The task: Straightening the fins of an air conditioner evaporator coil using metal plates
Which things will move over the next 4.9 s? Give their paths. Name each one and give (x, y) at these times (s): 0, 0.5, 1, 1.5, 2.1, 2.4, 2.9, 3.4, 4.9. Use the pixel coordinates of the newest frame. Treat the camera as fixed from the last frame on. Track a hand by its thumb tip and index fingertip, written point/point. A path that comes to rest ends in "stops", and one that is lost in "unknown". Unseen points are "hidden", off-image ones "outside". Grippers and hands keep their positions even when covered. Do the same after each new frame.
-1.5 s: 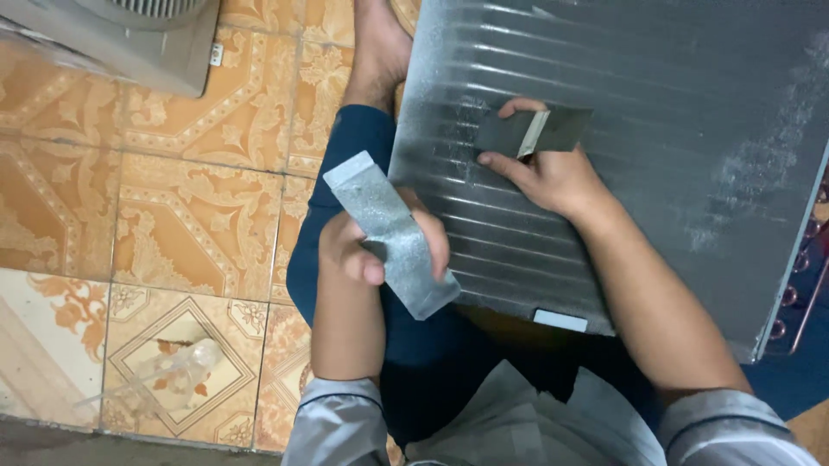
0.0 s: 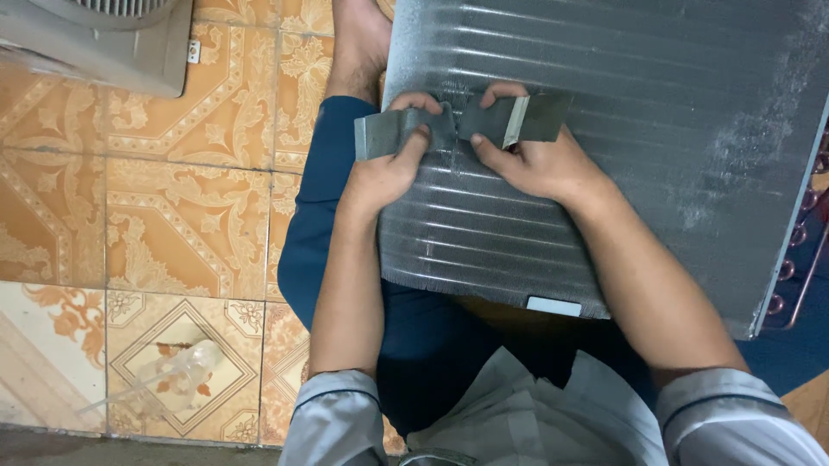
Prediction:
right hand: (482, 144)/(484, 103) (482, 144)/(482, 100) (480, 139)/(483, 97) (479, 142)/(478, 97) (482, 136)/(486, 95) (479, 137)/(486, 94) (490, 140)/(494, 95) (494, 138)/(494, 89) (476, 149)/(487, 114)

